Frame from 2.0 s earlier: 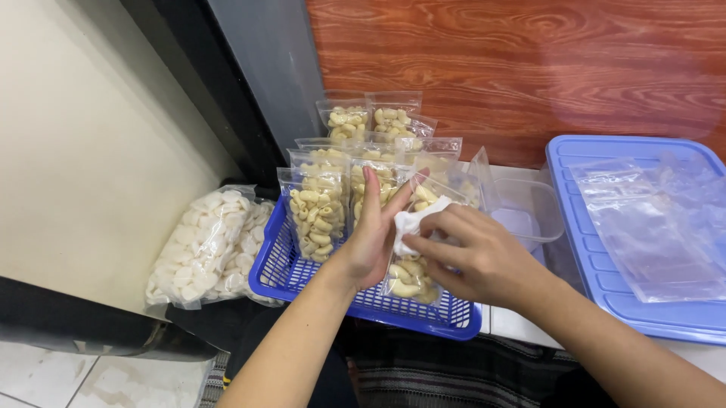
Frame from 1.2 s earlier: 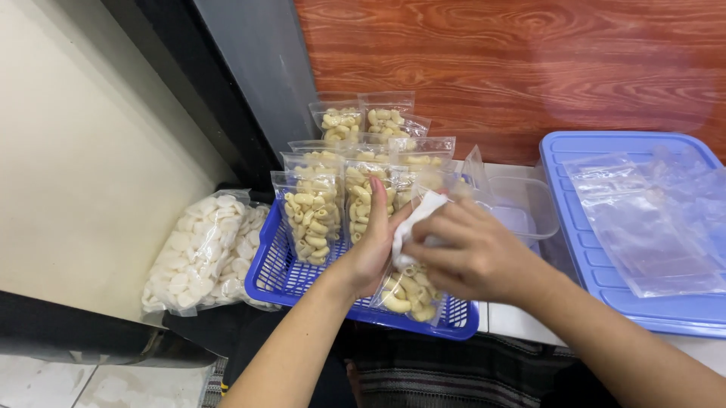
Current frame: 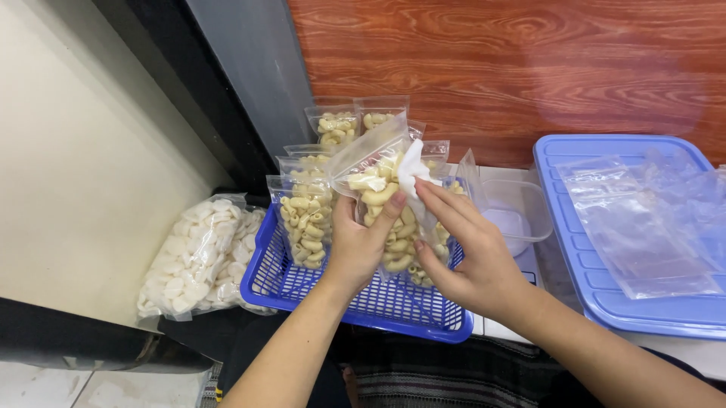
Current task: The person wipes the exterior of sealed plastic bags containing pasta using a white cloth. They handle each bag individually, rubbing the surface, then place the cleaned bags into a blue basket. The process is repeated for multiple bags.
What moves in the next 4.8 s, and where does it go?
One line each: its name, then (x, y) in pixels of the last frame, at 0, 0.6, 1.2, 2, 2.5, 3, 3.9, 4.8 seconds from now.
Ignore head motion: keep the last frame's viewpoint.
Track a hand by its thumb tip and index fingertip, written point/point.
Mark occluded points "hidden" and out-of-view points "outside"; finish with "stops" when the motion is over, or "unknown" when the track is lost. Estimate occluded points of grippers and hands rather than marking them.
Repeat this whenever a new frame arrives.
white cloth: (413, 172) (409, 184) (388, 209) (416, 209) (405, 219) (428, 197) (451, 169) (434, 198)
clear zip bag of pasta: (383, 195) (370, 189) (366, 194) (405, 236) (405, 234) (412, 243) (419, 226) (422, 231)
left hand: (411, 196)/(382, 162) (378, 179)/(356, 159) (328, 173)/(357, 157) (388, 178)/(409, 174) (384, 178)/(405, 169) (407, 206)/(420, 184) (445, 221)/(403, 158) (399, 186)/(405, 160)
right hand: (420, 243)/(415, 186) (422, 256)/(411, 196) (395, 277)/(380, 232) (412, 231)/(403, 209) (406, 240)/(398, 230) (427, 212)/(420, 199) (452, 181)/(446, 170) (433, 208)/(430, 182)

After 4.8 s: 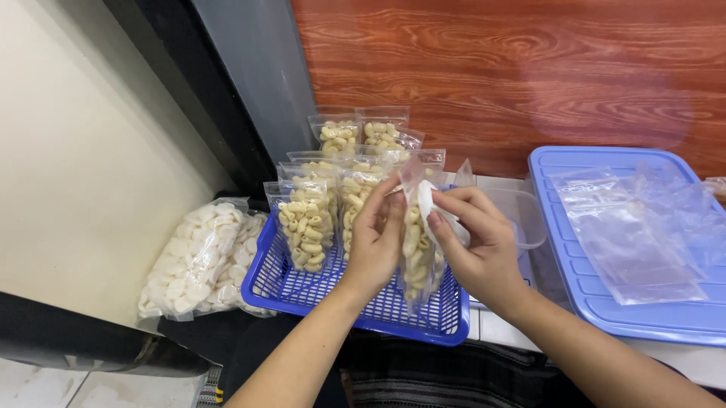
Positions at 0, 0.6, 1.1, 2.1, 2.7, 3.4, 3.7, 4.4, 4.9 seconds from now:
white cloth: (431, 204) (435, 186) (390, 238) (399, 229) (377, 257) (456, 170) (456, 189) (450, 204) (451, 196)
clear zip bag of pasta: (419, 236) (422, 245) (378, 200) (383, 213) (395, 221) (297, 223) (359, 238) (367, 248) (368, 250)
left hand: (397, 192)/(404, 168) (440, 238)/(434, 192) (357, 182)/(376, 173) (358, 167)/(402, 179) (356, 187)/(411, 197) (311, 212)/(305, 195) (365, 246)/(362, 223) (365, 249)/(353, 221) (384, 252)/(360, 186)
right hand: (430, 214)/(427, 189) (432, 197)/(428, 180) (394, 251)/(388, 246) (400, 245)/(392, 234) (383, 274)/(372, 270) (465, 175)/(461, 163) (464, 185)/(458, 164) (457, 206)/(451, 194) (460, 198)/(454, 184)

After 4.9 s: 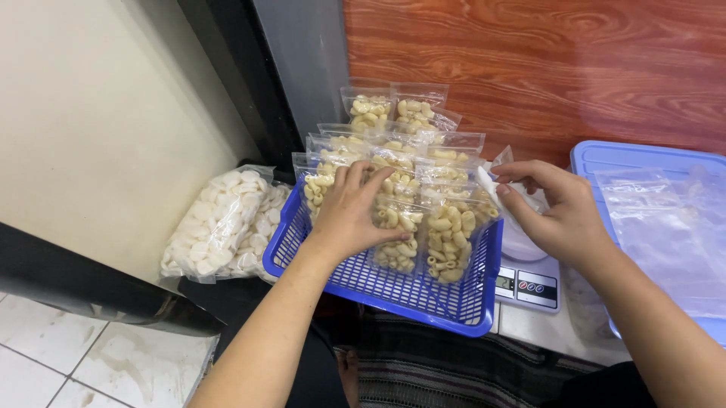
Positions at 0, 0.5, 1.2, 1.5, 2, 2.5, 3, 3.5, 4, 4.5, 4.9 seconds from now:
white cloth: (492, 186) (412, 174) (361, 165) (362, 163) (371, 167) (452, 250) (481, 240) (535, 202) (501, 201) (503, 193) (471, 222)
clear zip bag of pasta: (436, 124) (436, 124) (436, 130) (434, 128) (465, 66) (465, 191) (488, 189) (493, 228) (469, 208) (471, 217) (472, 216)
left hand: (413, 238)/(393, 167) (430, 185)/(413, 176) (384, 178)/(373, 166) (381, 175)/(373, 162) (390, 175)/(387, 157) (473, 267)/(475, 254) (496, 255)/(496, 246) (490, 246)/(477, 200) (463, 188)/(469, 172) (442, 176)/(493, 188) (442, 172)/(506, 197)
right hand: (502, 189)/(497, 174) (444, 176)/(432, 166) (462, 128)/(461, 122) (460, 114)/(461, 111) (525, 22)/(523, 31) (517, 154)/(509, 142) (484, 242)/(483, 223) (546, 189)/(568, 178) (501, 214)/(500, 190) (512, 204)/(507, 191) (480, 228)/(471, 216)

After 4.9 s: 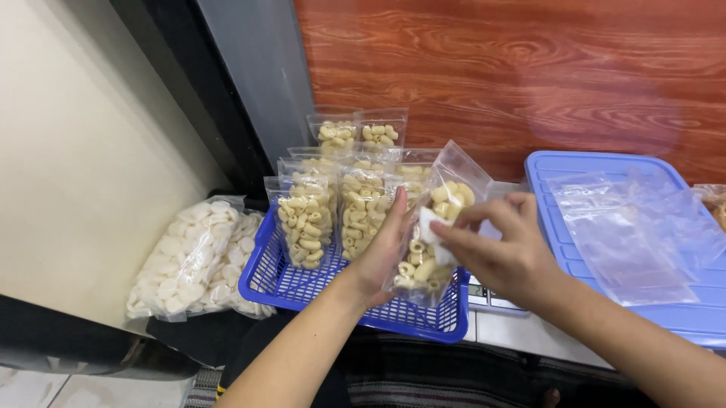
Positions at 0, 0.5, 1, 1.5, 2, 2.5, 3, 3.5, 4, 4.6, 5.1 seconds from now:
white cloth: (436, 232) (460, 196) (427, 241) (421, 245) (447, 197) (456, 185) (434, 226) (401, 282) (438, 227) (454, 212) (440, 216)
clear zip bag of pasta: (438, 227) (438, 245) (433, 235) (437, 238) (431, 255) (418, 235) (409, 223) (409, 219) (421, 223) (436, 244) (430, 237)
left hand: (404, 188)/(467, 207) (429, 223)/(426, 204) (363, 190)/(424, 199) (398, 213)/(443, 196) (438, 292)/(425, 201) (431, 261)/(413, 190) (420, 222)/(420, 195) (409, 200)/(426, 193) (396, 189)/(441, 192) (450, 280)/(447, 194) (437, 263)/(428, 178)
right hand: (445, 238)/(434, 227) (466, 201)/(462, 191) (430, 253)/(425, 248) (427, 252)/(420, 250) (453, 204)/(447, 193) (462, 188)/(456, 173) (436, 232)/(430, 225) (417, 282)/(403, 287) (438, 229)/(435, 226) (452, 209)/(446, 194) (437, 214)/(433, 201)

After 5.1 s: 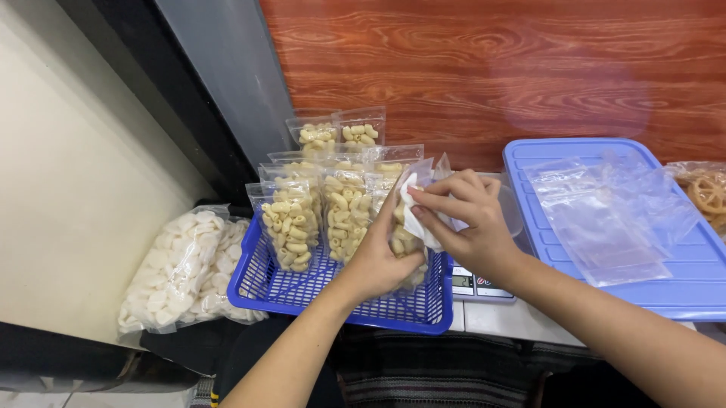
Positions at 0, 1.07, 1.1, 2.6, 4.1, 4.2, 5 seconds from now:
white cloth: (416, 211) (407, 214) (409, 212) (415, 204) (445, 208) (429, 212) (388, 252)
clear zip bag of pasta: (410, 232) (403, 233) (403, 233) (426, 258) (419, 208) (409, 215) (402, 211)
left hand: (417, 257)/(405, 175) (387, 187)/(407, 180) (392, 189)/(409, 180) (465, 260)/(437, 191) (409, 200)/(384, 167) (393, 191)/(404, 163) (382, 203)/(427, 200)
right hand: (413, 209)/(409, 197) (411, 221)/(403, 214) (416, 212)/(408, 204) (419, 206)/(411, 191) (446, 196)/(435, 180) (425, 215)/(423, 188) (394, 255)/(385, 253)

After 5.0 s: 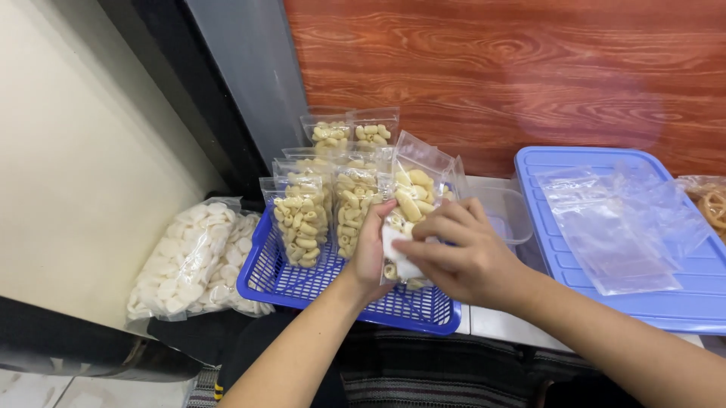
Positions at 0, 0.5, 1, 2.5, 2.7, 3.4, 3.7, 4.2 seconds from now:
white cloth: (402, 250) (422, 222) (455, 178) (355, 240) (342, 218) (364, 208) (376, 202) hidden
clear zip bag of pasta: (414, 211) (418, 231) (430, 235) (304, 244) (293, 239) (288, 239) (283, 239) (292, 242)
left hand: (395, 202)/(439, 201) (375, 190)/(448, 202) (444, 240)/(445, 206) (300, 260)/(309, 227) (276, 234)/(278, 197) (260, 175)/(239, 169) (283, 222)/(262, 180) (270, 218)/(278, 209)
right hand: (407, 253)/(398, 251) (429, 217)/(422, 214) (460, 187)/(454, 170) (333, 239)/(329, 231) (323, 218)/(323, 215) (311, 224)/(313, 220) (355, 207)/(357, 201) (407, 246)/(410, 242)

